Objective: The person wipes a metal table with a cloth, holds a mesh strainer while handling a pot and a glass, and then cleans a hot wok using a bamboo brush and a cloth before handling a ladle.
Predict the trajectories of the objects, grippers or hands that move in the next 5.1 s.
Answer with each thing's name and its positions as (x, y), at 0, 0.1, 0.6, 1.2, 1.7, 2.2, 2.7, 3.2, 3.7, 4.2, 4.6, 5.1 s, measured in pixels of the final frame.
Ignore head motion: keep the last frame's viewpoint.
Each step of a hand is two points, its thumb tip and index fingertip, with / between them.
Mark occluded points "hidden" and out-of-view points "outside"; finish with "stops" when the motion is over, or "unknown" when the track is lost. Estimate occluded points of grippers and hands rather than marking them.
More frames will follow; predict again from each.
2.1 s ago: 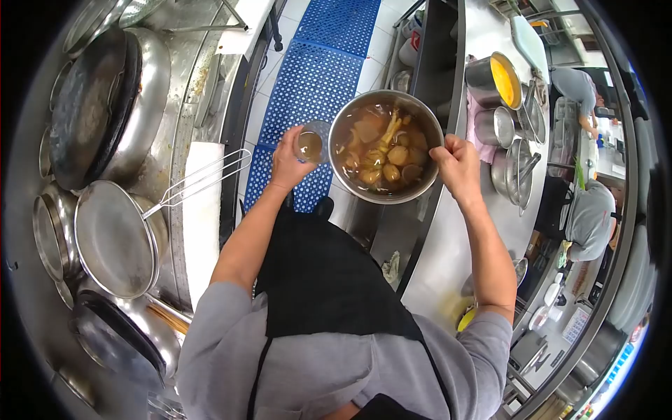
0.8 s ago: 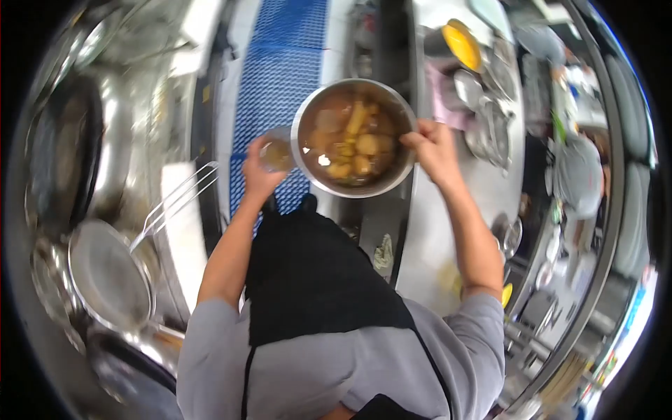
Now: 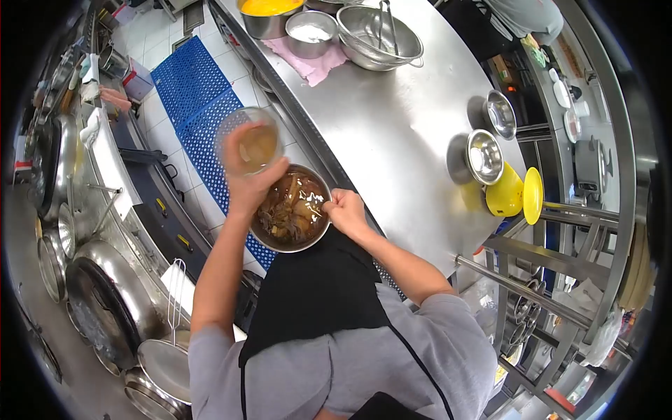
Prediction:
steel pot of broth: (290, 208) (291, 212) (292, 208) (304, 230) (316, 250) (351, 265) (344, 253) (365, 255) (467, 220) (502, 168) (502, 147) (487, 128)
clear drinking glass: (251, 143) (299, 130) (396, 138) (391, 131) stops
small long-handled mesh strainer: hidden hidden hidden (257, 283) (257, 283) (254, 276) (260, 256) (209, 198) (294, 123) (390, 153) (402, 156) (399, 150)
left hand: (285, 158)/(254, 125) (326, 153)/(300, 116) (394, 159)/(384, 122) (305, 322)/(304, 313) (272, 311)/(276, 304) (248, 299)/(243, 296) (280, 290)/(278, 285) (269, 300)/(262, 289) (251, 294)/(249, 272) (278, 292)/(290, 269) (282, 267)/(299, 248) (272, 249)/(289, 231)
right hand: (328, 205)/(334, 210) (329, 207)/(337, 211) (333, 207)/(331, 198) (334, 220)/(335, 221) (353, 251)/(356, 250) (383, 268)/(385, 269) (380, 256)/(384, 259) (411, 253)/(417, 257) (509, 243)/(506, 238) (538, 193)/(535, 194) (542, 163)/(538, 167) (531, 135)/(528, 138)

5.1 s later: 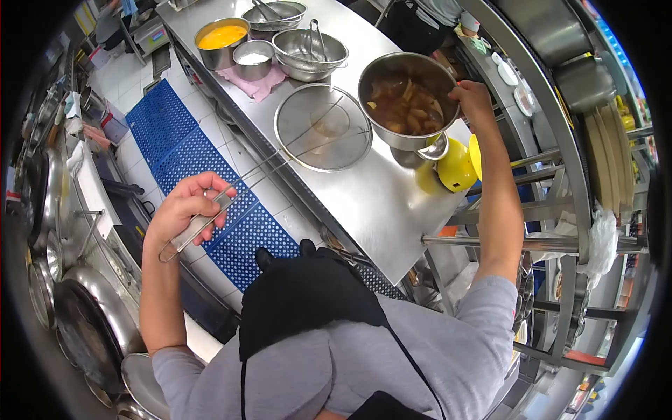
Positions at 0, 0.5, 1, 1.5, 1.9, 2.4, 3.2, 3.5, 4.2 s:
left hand: (215, 207)/(229, 193) (206, 210)/(220, 196) (202, 214)/(217, 199) (209, 210)/(221, 198) (210, 212)/(222, 199) (208, 216)/(223, 201) (210, 217)/(223, 205) stops
right hand: (450, 92)/(450, 96) (441, 82)/(442, 87) (440, 78)/(443, 85) (444, 78)/(445, 83) stops

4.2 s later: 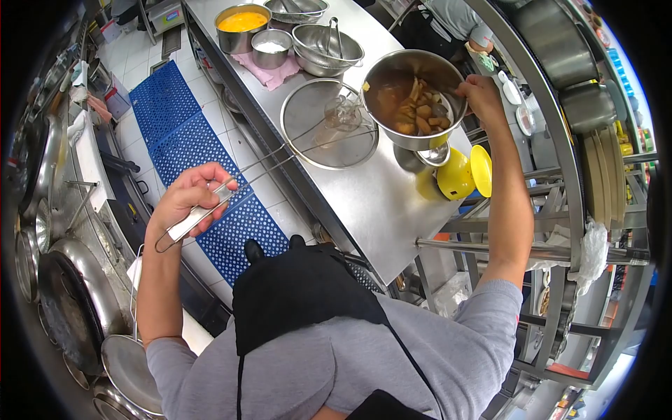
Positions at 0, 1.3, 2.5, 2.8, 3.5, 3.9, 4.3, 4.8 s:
steel pot of broth: (414, 97) (410, 99) (408, 98) (416, 104) (403, 199) (288, 223) (257, 185) (276, 138)
small long-handled mesh strainer: (330, 124) (328, 127) (327, 125) (321, 118) (250, 156) (205, 237) (209, 244) (218, 232)
left hand: (217, 196)/(232, 185) (217, 205)/(232, 190) (219, 208)/(233, 192) (217, 214)/(227, 200) (207, 273)/(212, 258) (214, 283)/(213, 277) (223, 293)/(221, 288) (228, 287)/(229, 285)
right hand: (459, 86)/(459, 92) (454, 90)/(457, 96) (452, 88)/(452, 95) (458, 105)/(457, 109) (444, 198)/(453, 205) (323, 216)/(336, 221) (286, 187)/(290, 189) (294, 148)/(294, 149)

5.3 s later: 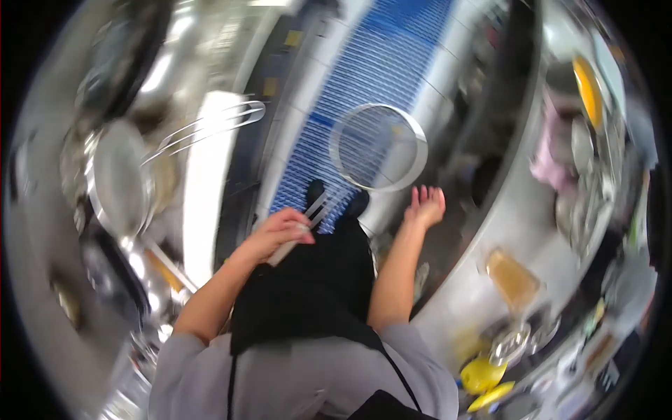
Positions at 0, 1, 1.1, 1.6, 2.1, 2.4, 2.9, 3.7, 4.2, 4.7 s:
small long-handled mesh strainer: (378, 147) (26, 219) (33, 203) (45, 237) (25, 256) hidden hidden (289, 232) (254, 253) (223, 272)
left hand: (302, 232)/(307, 223) (122, 337)/(120, 318) (129, 342)/(127, 327) (198, 375)/(200, 369) (290, 360)/(292, 358) (257, 353)/(259, 350) (247, 324)/(252, 326) (242, 327)/(243, 323) (239, 342)/(240, 340) (145, 337)/(134, 336)
right hand: (435, 191)/(440, 190) (69, 238)/(67, 230) (66, 215)/(66, 213) (56, 228)/(57, 231) (32, 242)/(27, 238) (29, 252)/(26, 247) (101, 310)/(91, 299) (248, 223)/(261, 215) (244, 211)/(249, 205) (230, 289)/(233, 285)

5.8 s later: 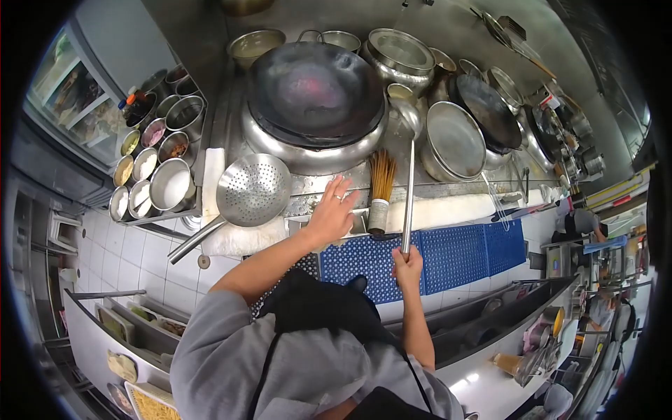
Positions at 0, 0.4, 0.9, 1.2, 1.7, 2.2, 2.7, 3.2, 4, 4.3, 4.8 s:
long steel ladle: (411, 173) (424, 88) (423, 64) (423, 64) (404, 118) (426, 63) (426, 60) (394, 131) (408, 181) stops
bamboo wok brush: (381, 192) (381, 192) (381, 192) (381, 192) (381, 192) (381, 192) (381, 192) (381, 192) (381, 192) (383, 186) (369, 91)
pale yellow cloth: (331, 221) (331, 221) (331, 221) (331, 221) (331, 221) (331, 221) (331, 221) (331, 221) (340, 221) (340, 216) (300, 223)
left hand: (350, 216)/(356, 192) (340, 153)/(338, 128) (343, 135)/(336, 137) (342, 140)/(341, 126) (112, 232)/(84, 207) (95, 360)/(72, 354) (95, 300)/(79, 277) (240, 181)/(233, 162) (334, 230)/(338, 204) (342, 218)/(339, 204) (294, 216)/(313, 201)
right hand: (396, 252)/(397, 253) (426, 132)/(428, 120) (432, 64)/(436, 68) (447, 75)/(434, 75) (424, 159)/(425, 138) (428, 79)/(427, 80) (448, 65)/(443, 67) (410, 167)/(409, 153) (399, 229)/(409, 213) (381, 210)/(393, 195) (397, 123)/(396, 98)

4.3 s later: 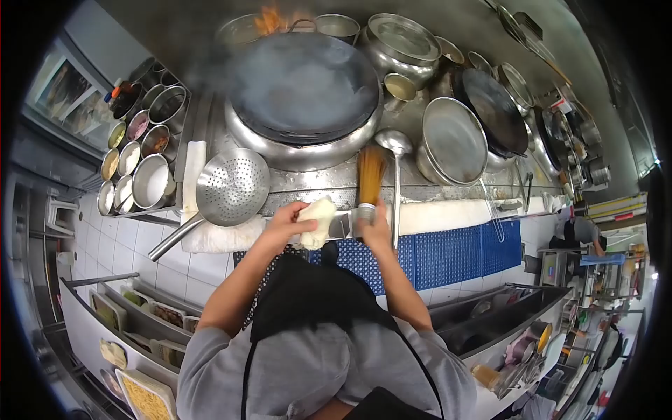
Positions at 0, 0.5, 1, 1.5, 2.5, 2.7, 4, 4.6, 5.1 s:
bamboo wok brush: (370, 187) (354, 86) (294, 103) (323, 111) (351, 61) (280, 61) (310, 85) (277, 76) (336, 55)
pale yellow cloth: (316, 222) (270, 231) (246, 249) (240, 253) (249, 256) (249, 257) (247, 254) (250, 253) (237, 249)
left hand: (315, 227)/(315, 210) (258, 229)/(284, 210) (244, 253)/(245, 230) (243, 250)/(244, 226) (250, 255)/(253, 237) (251, 254)/(252, 237) (247, 257)/(256, 233) (253, 257)/(253, 233) (238, 244)/(241, 224)
right hand: (364, 214)/(379, 198) (382, 126)/(384, 96) (319, 111)/(315, 102) (341, 105)/(335, 100) (361, 79)/(362, 71) (291, 80)/(295, 72) (323, 89)/(325, 85) (282, 83)/(285, 76) (350, 69)/(353, 63)

